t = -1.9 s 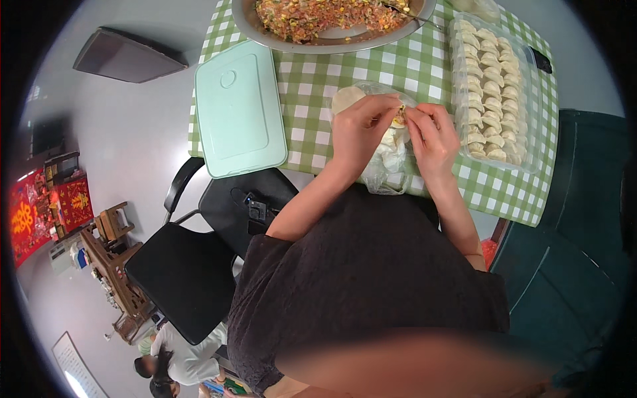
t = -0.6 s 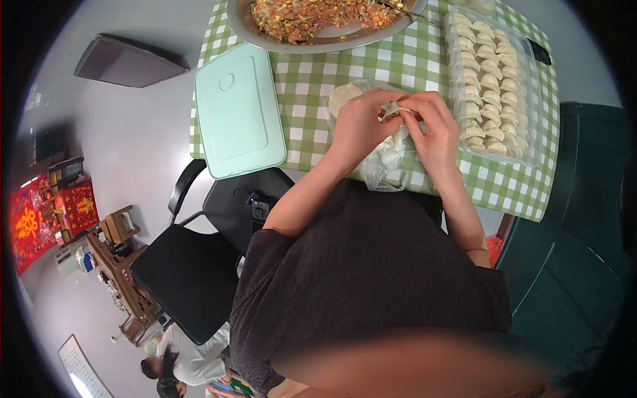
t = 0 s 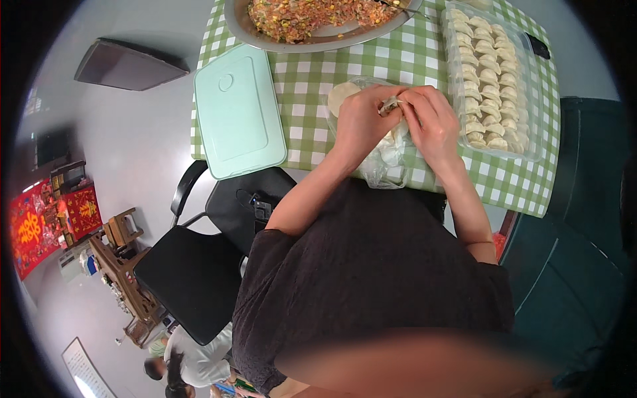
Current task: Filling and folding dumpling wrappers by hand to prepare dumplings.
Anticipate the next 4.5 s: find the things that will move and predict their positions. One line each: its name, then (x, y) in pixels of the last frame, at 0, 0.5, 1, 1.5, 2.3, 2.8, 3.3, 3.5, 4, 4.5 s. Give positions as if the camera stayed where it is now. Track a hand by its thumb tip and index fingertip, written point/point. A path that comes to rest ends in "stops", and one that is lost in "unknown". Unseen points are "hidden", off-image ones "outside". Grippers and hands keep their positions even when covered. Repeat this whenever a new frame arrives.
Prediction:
pleated dumpling: (391, 105) (397, 107) (402, 106) (399, 106) (405, 104) (395, 101) stops
right hand: (404, 103)/(406, 96) (403, 125)/(399, 86) (403, 117)/(401, 92) (401, 122)/(395, 93) (405, 112)/(406, 96) stops

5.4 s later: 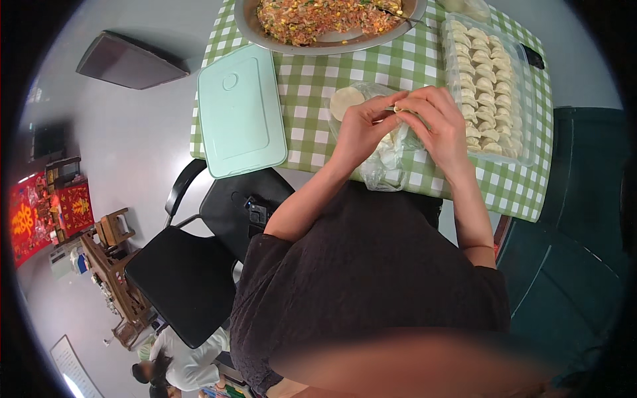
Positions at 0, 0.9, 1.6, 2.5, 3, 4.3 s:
left hand: (401, 118)/(404, 95) (401, 118)/(405, 105) (395, 109)/(397, 85) (399, 110)/(398, 84) (396, 106)/(397, 81) (399, 111)/(398, 86)
right hand: (404, 113)/(406, 103) (397, 109)/(400, 102) (410, 115)/(418, 101) (410, 109)/(415, 102) (415, 116)/(423, 107) (415, 113)/(419, 106)

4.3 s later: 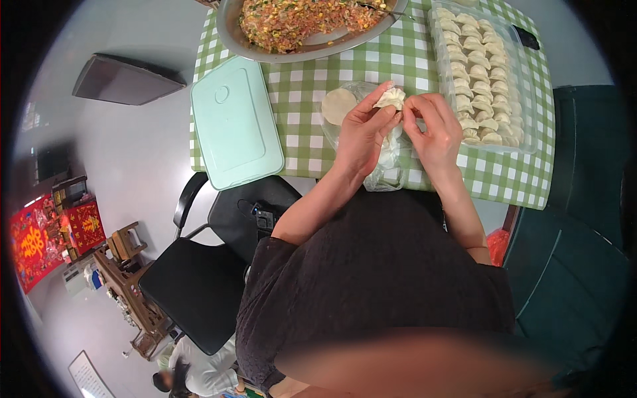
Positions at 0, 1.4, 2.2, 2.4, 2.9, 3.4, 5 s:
pleated dumpling: (391, 99) (392, 104) (395, 107) (392, 111) (396, 111) (412, 117) (508, 138)
left hand: (391, 109)/(388, 83) (402, 116)/(396, 88) (402, 120)/(402, 90) (402, 122)/(403, 93) (398, 121)/(397, 98) (410, 126)/(409, 94) (336, 96)/(338, 76)
right hand: (407, 110)/(411, 102) (412, 118)/(416, 109) (410, 118)/(411, 108) (409, 120)/(408, 109) (404, 124)/(407, 99) (418, 129)/(422, 108) (512, 140)/(510, 130)

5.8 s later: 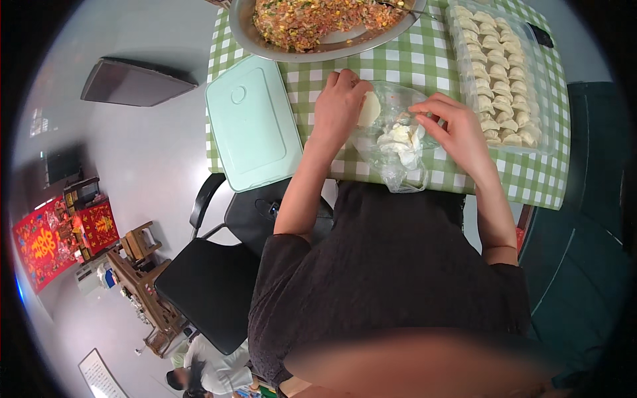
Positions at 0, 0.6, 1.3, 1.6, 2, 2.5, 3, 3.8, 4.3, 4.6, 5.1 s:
round dumpling wrapper: (364, 108) (362, 111) (388, 116) (400, 141) (399, 136) (407, 138) (389, 116) (365, 91) stops
metal spoon: (409, 11) (409, 11) (409, 11) (409, 11) (409, 11) (409, 11) (409, 11) outside (405, 13) (383, 14) (392, 8)
left hand: (361, 98)/(370, 87) (358, 99)/(361, 88) (375, 107)/(368, 99) (400, 135)/(398, 111) (401, 130)/(403, 107) (406, 131)/(409, 117) (382, 105)/(393, 96) (359, 86)/(374, 79) stops
right hand: (422, 119)/(415, 110) (417, 112)/(413, 103) (398, 111)/(401, 102) (409, 126)/(414, 122) (416, 122)/(418, 120) (414, 123)/(421, 119) (433, 62)/(438, 42) outside (408, 15)/(407, 12) (394, 13)/(390, 11) (409, 12)/(402, 10)

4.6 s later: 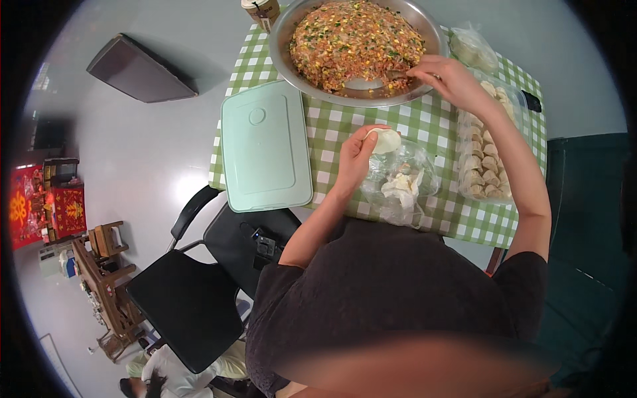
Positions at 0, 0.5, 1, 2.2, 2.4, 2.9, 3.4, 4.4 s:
round dumpling wrapper: (383, 140) (383, 140) hidden (383, 139) (383, 139) (385, 140) (378, 139) (335, 113)
metal spoon: (410, 75) (419, 71) (407, 72) (405, 74) (409, 73) (410, 76) (408, 78) (367, 88)
right hand: (420, 76)/(416, 73) (433, 78)/(426, 75) (418, 71)/(409, 68) (415, 80)/(410, 76) (419, 73)/(413, 68) (417, 78)/(416, 77) (415, 70)/(413, 73) (368, 93)/(364, 90)

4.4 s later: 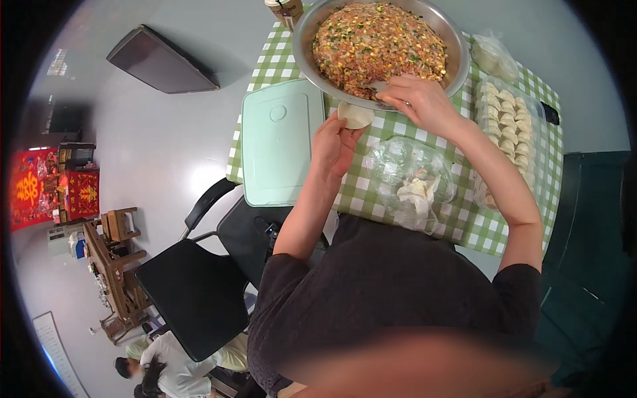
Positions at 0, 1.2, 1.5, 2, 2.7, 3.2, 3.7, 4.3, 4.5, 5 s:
round dumpling wrapper: (355, 114) (354, 116) (354, 116) (359, 117) (354, 118) (349, 122) (342, 125) (387, 132) (397, 138) (421, 149)
metal spoon: (388, 92) (384, 104) (375, 128) (388, 126) (383, 104) (402, 95) (410, 103) (437, 78) (447, 88) (447, 88)
right hand: (388, 97)/(385, 94) (405, 122)/(395, 113) (401, 159)/(388, 146) (407, 152)/(398, 139) (398, 117)/(392, 109) (425, 101)/(412, 98) (430, 115)/(422, 110) (450, 79)/(446, 72) (474, 93)/(473, 76) (441, 159)/(440, 150)

